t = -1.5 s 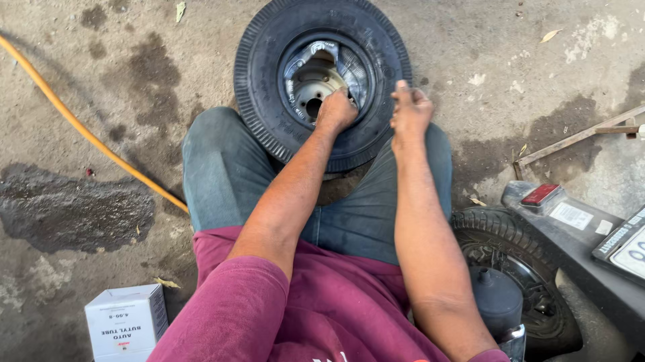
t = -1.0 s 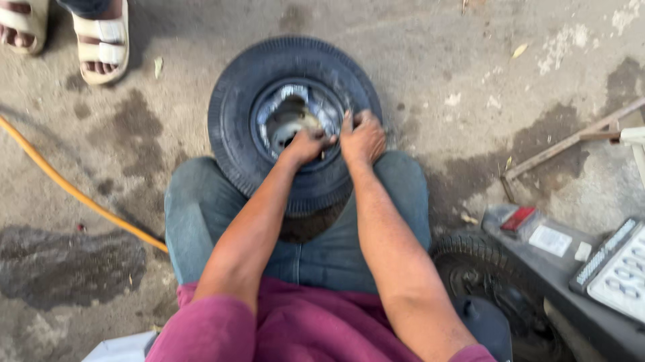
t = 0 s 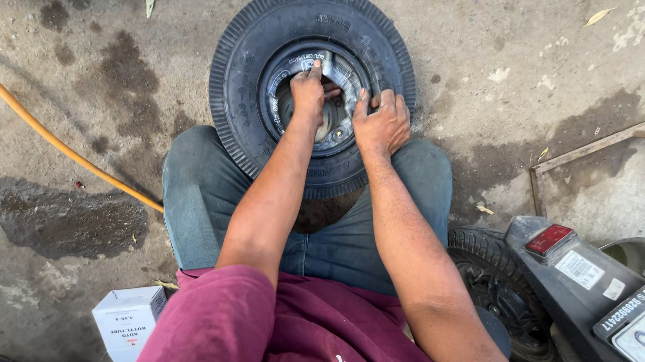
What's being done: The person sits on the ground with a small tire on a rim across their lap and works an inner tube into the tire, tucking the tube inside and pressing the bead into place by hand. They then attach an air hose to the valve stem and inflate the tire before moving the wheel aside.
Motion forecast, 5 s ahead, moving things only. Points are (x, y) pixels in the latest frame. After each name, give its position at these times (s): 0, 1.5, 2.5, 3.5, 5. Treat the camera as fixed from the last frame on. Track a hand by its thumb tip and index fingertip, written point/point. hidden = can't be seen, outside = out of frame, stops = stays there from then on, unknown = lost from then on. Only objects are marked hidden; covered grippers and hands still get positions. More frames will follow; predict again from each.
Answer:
rubber inner tube: (319, 60) (318, 60) (319, 60) (320, 59) (313, 48)
left hand: (316, 52)/(325, 66) (347, 67)/(343, 82) (354, 75)/(355, 83) (350, 115)/(344, 116) (359, 187)/(324, 134)

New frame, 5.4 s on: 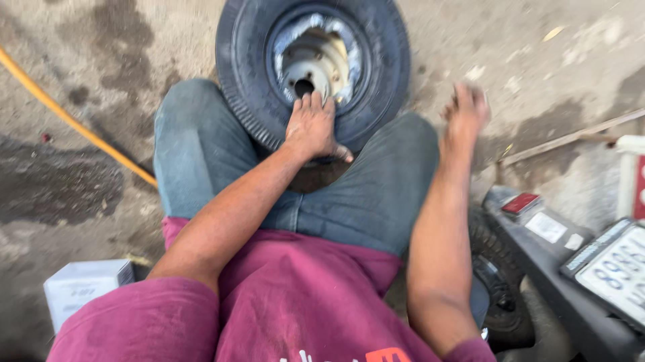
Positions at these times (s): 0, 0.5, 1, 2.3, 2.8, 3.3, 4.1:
left hand: (349, 165)/(328, 101) (244, 74)/(228, 49) outside (96, 91)/(99, 92) (101, 100)/(101, 100) (125, 89)/(120, 83) (277, 156)/(294, 96)
right hand: (457, 86)/(456, 88) (410, 142)/(404, 141) (447, 61)/(449, 58) (287, 126)/(312, 84) (283, 126)/(311, 87) (280, 140)/(310, 99) (283, 140)/(308, 109)

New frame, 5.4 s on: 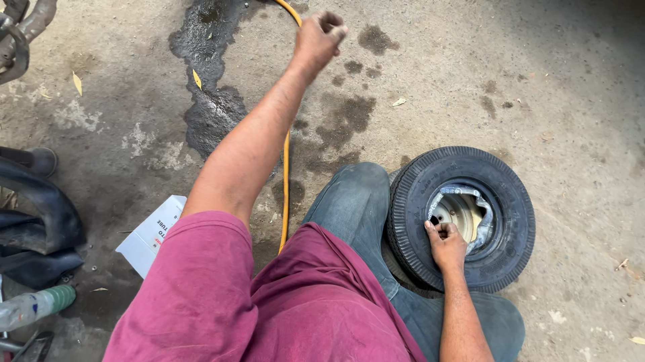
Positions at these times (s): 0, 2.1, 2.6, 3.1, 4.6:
rubber inner tube: (470, 191) (470, 191) (470, 191) (470, 191) (475, 203)
yellow air hose: (286, 166) hidden hidden hidden (277, 224)
right hand: (428, 225)/(438, 232) (423, 225)/(432, 238) (422, 227)/(432, 239) (424, 225)/(435, 232) (457, 266)/(470, 271)

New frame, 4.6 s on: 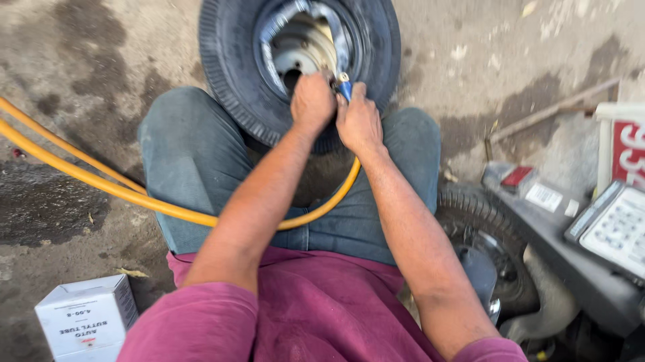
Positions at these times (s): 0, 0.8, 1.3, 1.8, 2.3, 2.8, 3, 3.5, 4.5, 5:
rubber inner tube: (307, 8) (333, 21) (308, 7) (309, 10) (325, 16) (316, 13) (316, 12) (321, 11) hidden hidden
yellow air hose: (166, 208) (176, 199) (182, 190) (184, 195) (176, 195) (167, 190) (166, 189) (162, 188) (163, 236) (163, 236)
left hand: (330, 88)/(331, 84) (331, 88)/(337, 84) (334, 86)/(337, 81) (340, 85)/(339, 74) (335, 86)/(338, 73) (333, 88)/(336, 73) (333, 88)/(336, 73) (331, 88)/(336, 74) (310, 61)/(324, 40) unknown
right hand: (340, 97)/(354, 89) outside (344, 87)/(352, 77) (345, 85)/(347, 81) (336, 87)/(345, 85) (334, 87)/(345, 87) (334, 88)/(345, 87) (333, 88)/(345, 87) (383, 67)/(422, 38) (348, 65)/(392, 6)

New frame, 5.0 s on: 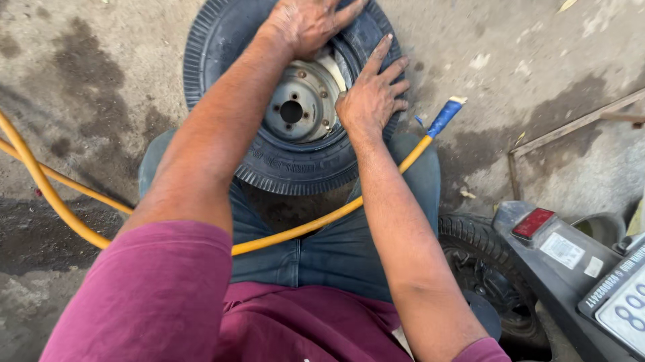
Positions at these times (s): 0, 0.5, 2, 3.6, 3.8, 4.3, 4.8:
black tire: (294, 85) (295, 84) (280, 97) (301, 93) (302, 91) (291, 85) (461, 91)
right hand: (348, 94)/(394, 35) (355, 84)/(394, 30) (401, 156)/(404, 158) (322, 134)/(338, 122) (322, 130)/(341, 124) (364, 118)/(402, 109) (479, 133)/(485, 129)

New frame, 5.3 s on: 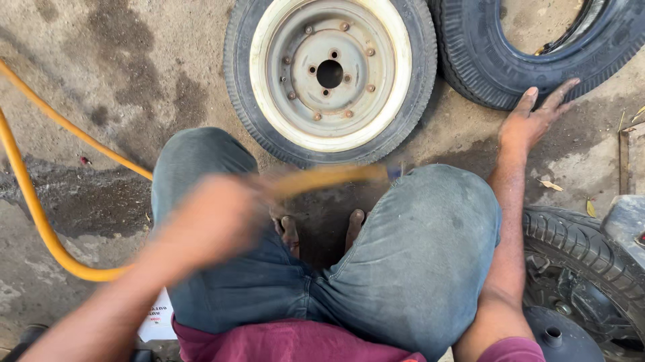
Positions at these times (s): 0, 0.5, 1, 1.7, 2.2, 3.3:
black tire: (544, 20) (536, 33) stops
yellow air hose: (106, 275) (133, 219) (109, 214) stops
wheel with white rim: (330, 73) (330, 73) (330, 69) (310, 68) (312, 59) hidden
left hand: (254, 214)/(285, 182) (159, 99)/(150, 85) (324, 104)/(326, 93) (299, 131)/(304, 113) (331, 126)/(318, 116) (352, 162)/(336, 143)
right hand: (535, 90)/(582, 77) (484, 100)/(502, 106) (361, 150)/(366, 157) (373, 55)/(387, 21) (381, 64)/(388, 12) unknown

